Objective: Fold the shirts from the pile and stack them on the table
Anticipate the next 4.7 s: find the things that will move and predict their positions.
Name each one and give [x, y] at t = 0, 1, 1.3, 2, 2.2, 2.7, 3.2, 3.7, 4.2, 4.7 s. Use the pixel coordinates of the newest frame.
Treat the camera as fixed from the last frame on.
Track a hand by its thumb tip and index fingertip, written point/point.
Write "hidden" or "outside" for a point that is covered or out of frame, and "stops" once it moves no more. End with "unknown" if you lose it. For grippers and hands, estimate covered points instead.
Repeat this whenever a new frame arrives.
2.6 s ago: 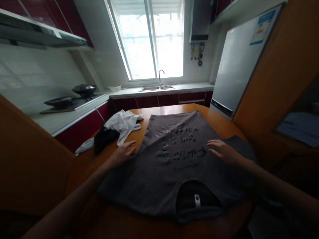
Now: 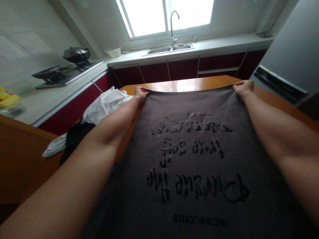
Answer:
left hand: [150, 93]/[148, 91] [159, 96]/[153, 90] [155, 127]/[152, 113] unknown
right hand: [232, 86]/[234, 86] [232, 83]/[236, 78] [302, 83]/[300, 74] [232, 213]/[227, 178] [228, 221]/[223, 187] outside/[218, 223] [195, 187]/[199, 162] [193, 192]/[196, 167] [191, 196]/[194, 171] [192, 196]/[195, 172]

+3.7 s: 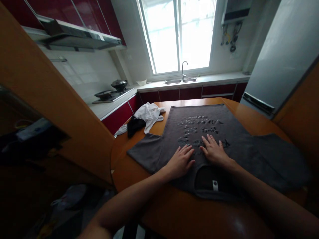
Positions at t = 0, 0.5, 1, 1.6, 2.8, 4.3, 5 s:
left hand: [194, 162]/[195, 150] [193, 162]/[193, 151] [156, 135]/[155, 129] [137, 145]/[132, 142] [171, 139]/[169, 140] [157, 133]/[161, 132] [164, 137]/[165, 135]

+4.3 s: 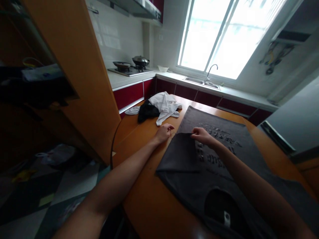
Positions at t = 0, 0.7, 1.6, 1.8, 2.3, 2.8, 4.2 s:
left hand: [170, 129]/[175, 129] [176, 136]/[178, 134] [186, 148]/[189, 139] [184, 139]/[186, 133] [181, 138]/[188, 132] [183, 146]/[188, 138] [184, 144]/[188, 138]
right hand: [191, 136]/[191, 136] [190, 148]/[193, 149] [196, 147]/[195, 144] [197, 150]/[197, 142] [188, 157]/[186, 145] [188, 157]/[186, 145] unknown

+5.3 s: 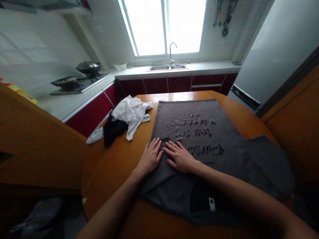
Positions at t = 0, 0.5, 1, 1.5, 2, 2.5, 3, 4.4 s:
left hand: [162, 151]/[162, 142] [159, 151]/[160, 142] [191, 159]/[193, 148] [221, 164]/[226, 156] [227, 159]/[231, 154] [226, 140]/[222, 135] [227, 147]/[231, 136] [165, 143]/[167, 138]
right hand: [167, 162]/[163, 149] [184, 156]/[180, 146] [262, 157]/[259, 150] [289, 168]/[283, 165] [295, 162]/[293, 155] [240, 176]/[232, 161] [261, 172]/[256, 159] [230, 141]/[230, 132]

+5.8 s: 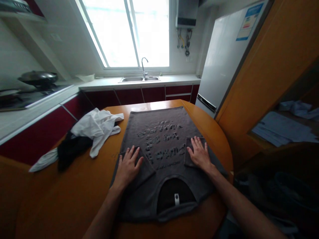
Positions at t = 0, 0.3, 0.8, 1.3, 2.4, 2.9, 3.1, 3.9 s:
left hand: [141, 157]/[140, 148] [145, 160]/[139, 149] [142, 160]/[134, 152] [104, 167]/[106, 157] [116, 196]/[120, 178] [126, 187]/[130, 173] [126, 186]/[130, 171] [150, 177]/[154, 168]
right hand: [189, 146]/[192, 138] [185, 150]/[188, 141] [187, 151]/[190, 142] [187, 152]/[190, 143] [224, 147]/[224, 140] [215, 172]/[219, 156] [215, 168]/[218, 154] [190, 161]/[187, 151]

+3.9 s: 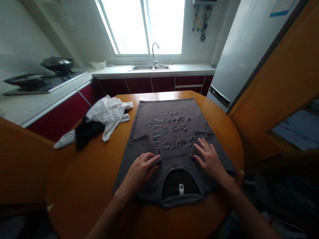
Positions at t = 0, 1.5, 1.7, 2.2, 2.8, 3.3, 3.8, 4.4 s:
left hand: [156, 165]/[161, 157] [154, 147]/[150, 137] [154, 147]/[149, 138] [151, 145]/[145, 138] unknown
right hand: [197, 155]/[195, 144] [190, 140]/[194, 132] [190, 140]/[194, 133] [190, 140]/[194, 133] [190, 140]/[194, 133] [191, 138]/[194, 130] [217, 170]/[212, 164] [229, 183]/[224, 177]

